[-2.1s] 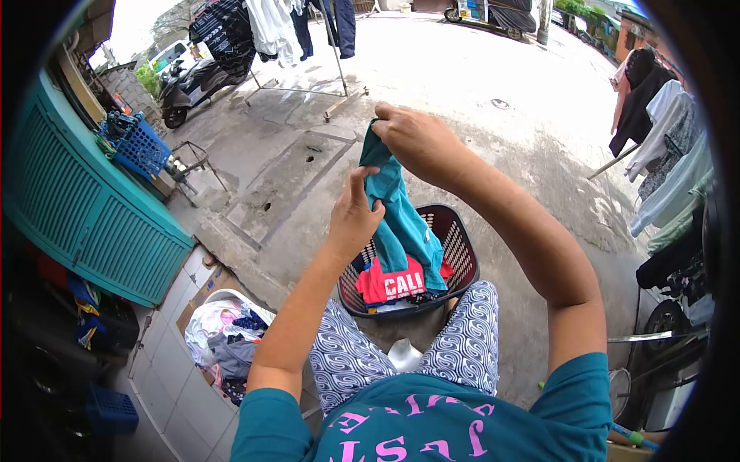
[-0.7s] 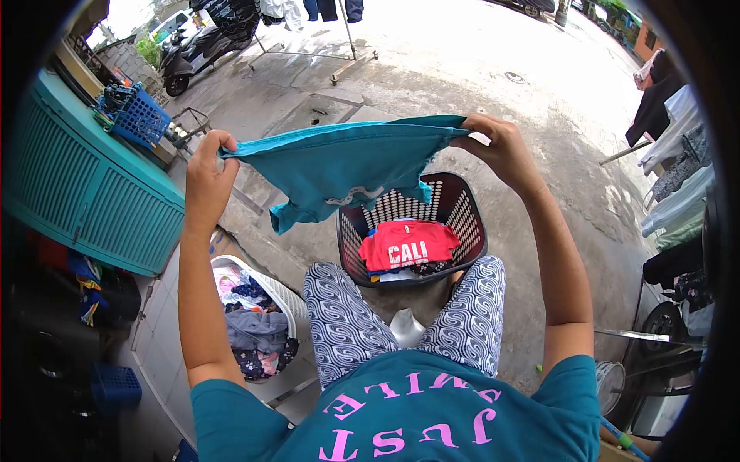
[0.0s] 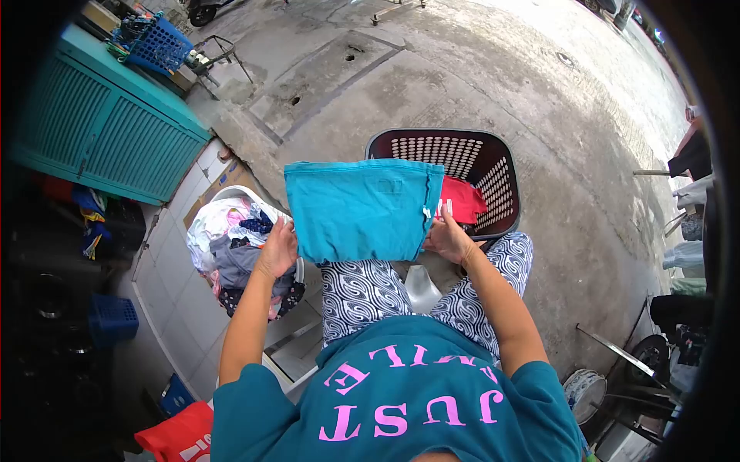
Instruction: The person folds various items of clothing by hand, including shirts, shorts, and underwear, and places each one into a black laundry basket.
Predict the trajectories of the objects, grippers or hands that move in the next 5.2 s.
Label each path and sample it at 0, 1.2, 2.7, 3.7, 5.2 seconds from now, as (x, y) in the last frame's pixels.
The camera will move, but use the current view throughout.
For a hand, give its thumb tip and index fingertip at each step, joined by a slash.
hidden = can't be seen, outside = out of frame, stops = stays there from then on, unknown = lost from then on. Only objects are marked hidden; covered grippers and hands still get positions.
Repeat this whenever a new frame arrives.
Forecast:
teal T-shirt: (361, 211) (455, 144) (442, 196) stops
gray pants: (237, 263) (237, 263) (245, 264) (362, 207) (370, 94)
left hand: (281, 218)/(301, 216) (389, 130)/(388, 125) (212, 258)/(210, 254) (298, 205)/(300, 200) (278, 83)/(285, 73)
right hand: (445, 204)/(416, 213) (523, 157)/(527, 150) (485, 200)/(484, 196) (406, 227)/(392, 212) (441, 83)/(449, 72)

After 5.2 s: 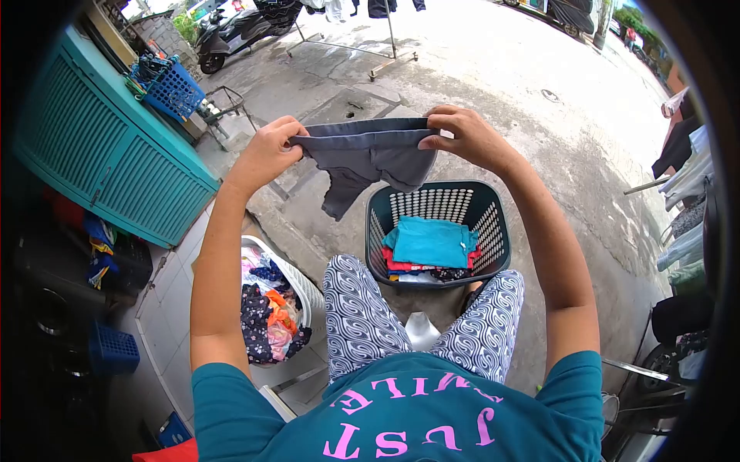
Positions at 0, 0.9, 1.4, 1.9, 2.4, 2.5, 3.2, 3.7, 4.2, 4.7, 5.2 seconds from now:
gray pants: (368, 156) (413, 159) (393, 151) (433, 178) (436, 233) (420, 230) (458, 212) (454, 246) stops
black floral pants: (256, 321) (256, 321) (256, 321) (256, 321) (256, 321) (256, 321) (256, 321) (256, 321) (256, 321) (228, 301) (301, 251)
left hand: (294, 146)/(299, 138) (418, 140)/(388, 94) (378, 194)/(351, 154) (361, 258)/(369, 247) (401, 231)/(395, 221) (413, 220)/(410, 217) (355, 241)/(360, 232) (327, 279)/(315, 263) (299, 294)/(281, 281) (238, 297)/(239, 299) (295, 234)/(297, 234)
right hand: (424, 144)/(430, 133) (389, 128)/(418, 93) (392, 94)/(402, 74) (497, 90)/(501, 87) (469, 206)/(484, 188) (430, 233)/(449, 205) (464, 227)/(460, 211) (451, 292)/(453, 280) (456, 290)/(455, 279) (460, 262)/(458, 255) (333, 253)/(320, 213)

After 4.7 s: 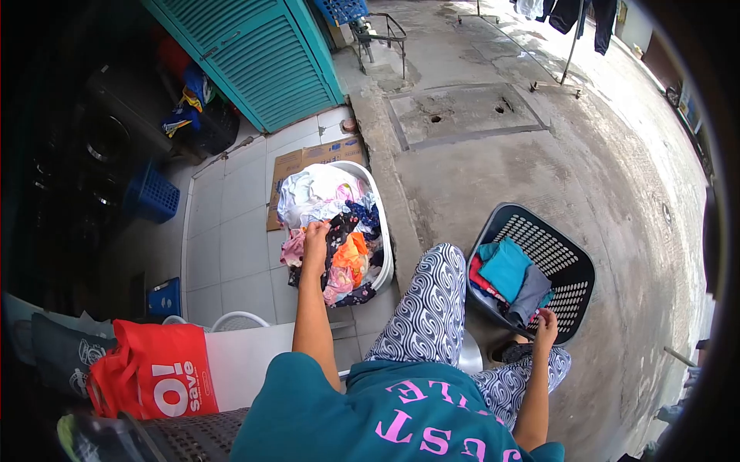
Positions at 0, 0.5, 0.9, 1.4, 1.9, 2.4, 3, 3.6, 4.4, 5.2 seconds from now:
black floral pants: (335, 237) (473, 263) (538, 273) (631, 218) (625, 219) (618, 185) (625, 178) (579, 187) (474, 200) (510, 315)
left hand: (329, 226)/(329, 227) (472, 224)/(471, 223) (548, 233)/(569, 206) (616, 94)/(615, 75) (665, 161)/(657, 133) (576, 151)/(568, 150) (577, 149)/(570, 135) (544, 135)/(540, 117) (396, 121)/(406, 117) (448, 269)/(443, 252)
right hand: (538, 318)/(540, 311) (495, 266)/(503, 217) (558, 244)/(565, 225) (693, 195)/(691, 183) (663, 126)/(650, 132) (672, 150)/(660, 122) (683, 179)/(675, 144) (676, 169)/(668, 143) (616, 259)/(595, 144) (584, 345)/(589, 329)

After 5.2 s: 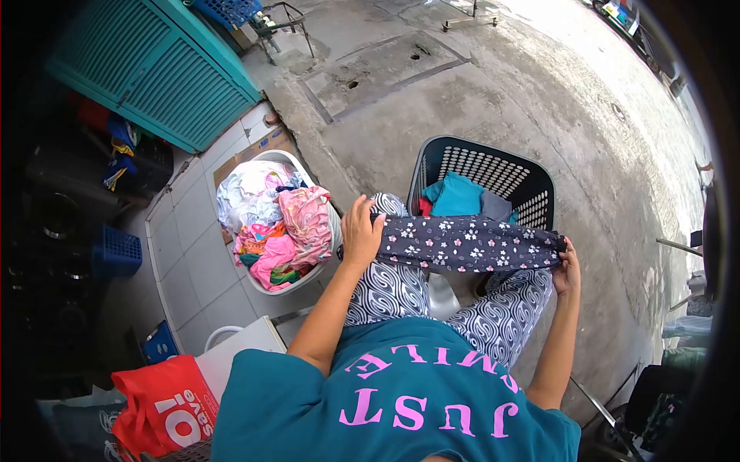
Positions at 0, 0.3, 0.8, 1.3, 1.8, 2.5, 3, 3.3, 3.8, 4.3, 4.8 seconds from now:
black floral pants: (465, 244) (456, 245) (449, 244) (442, 244) (452, 246) (471, 206) (464, 205) (472, 175) (461, 207) stops
left hand: (381, 217)/(371, 203) (349, 230)/(353, 238) (353, 237)/(348, 244) (341, 214)/(334, 206) (355, 222)/(354, 225) (439, 170)/(434, 158) (450, 199)/(447, 174) (394, 218)/(392, 195) (395, 221)/(393, 202) (386, 217)/(379, 198) (311, 252)/(301, 244)
right hand: (561, 254)/(562, 235) (561, 253)/(561, 235) (554, 254)/(553, 237) (552, 259)/(552, 242) (552, 261)/(555, 244) (543, 214)/(535, 175) (479, 192)/(483, 167) (484, 179)/(485, 158) (451, 238)/(451, 234) (499, 378)/outside (381, 213)/(365, 220)

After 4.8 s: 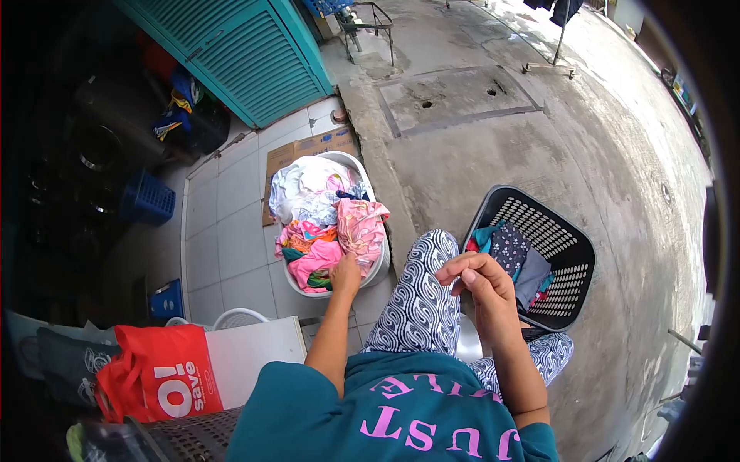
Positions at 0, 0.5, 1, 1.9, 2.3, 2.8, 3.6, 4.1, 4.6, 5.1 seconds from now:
pink donut-print cloth: (361, 231) (428, 242) (492, 235) (449, 264) (459, 261) (458, 267) (488, 266) (564, 211) (579, 228) (555, 259)
left hand: (357, 267)/(350, 255) (425, 188)/(429, 180) (424, 206)/(432, 197) (405, 234)/(406, 223) (444, 305)/(449, 303) (442, 326)/(452, 315) (444, 311)/(450, 309) (482, 136)/(482, 125) (445, 132)/(448, 126) (316, 127)/(327, 110)
right hand: (468, 272)/(450, 273) (453, 249)/(466, 212) (596, 211)/(584, 208) (438, 284)/(440, 272) (431, 294)/(435, 283) (447, 272)/(442, 271) (523, 233)/(523, 226) (635, 225)/(634, 222) (644, 264)/(646, 261) (664, 210)/(665, 194)

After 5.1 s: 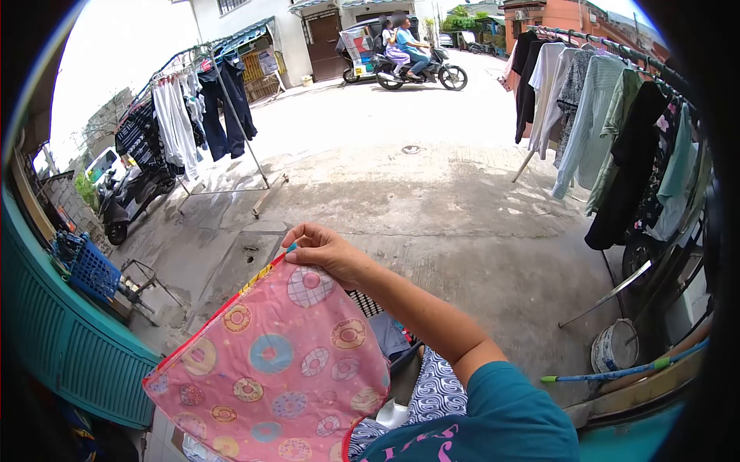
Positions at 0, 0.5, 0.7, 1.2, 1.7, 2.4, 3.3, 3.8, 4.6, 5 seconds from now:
pink donut-print cloth: (272, 364) (310, 383) (311, 381) (328, 329) (339, 343) (375, 344) (373, 349) (366, 345) stops
left hand: (150, 408)/(145, 398) (237, 395)/(237, 380) (272, 397)/(274, 384) (253, 363)/(260, 352) (264, 359)/(262, 350) (318, 359)/(316, 354) (316, 352)/(314, 350) (318, 365)/(306, 352) (339, 405)/(320, 390) (339, 404)/(319, 392)
right hand: (290, 257)/(287, 246) (333, 314)/(317, 329) (337, 310)/(329, 313) (367, 269)/(363, 265) (393, 296)/(383, 291) (412, 308)/(412, 304) (405, 302)/(405, 299) (370, 351)/(366, 335) (377, 401)/(356, 382) (378, 397)/(356, 383)

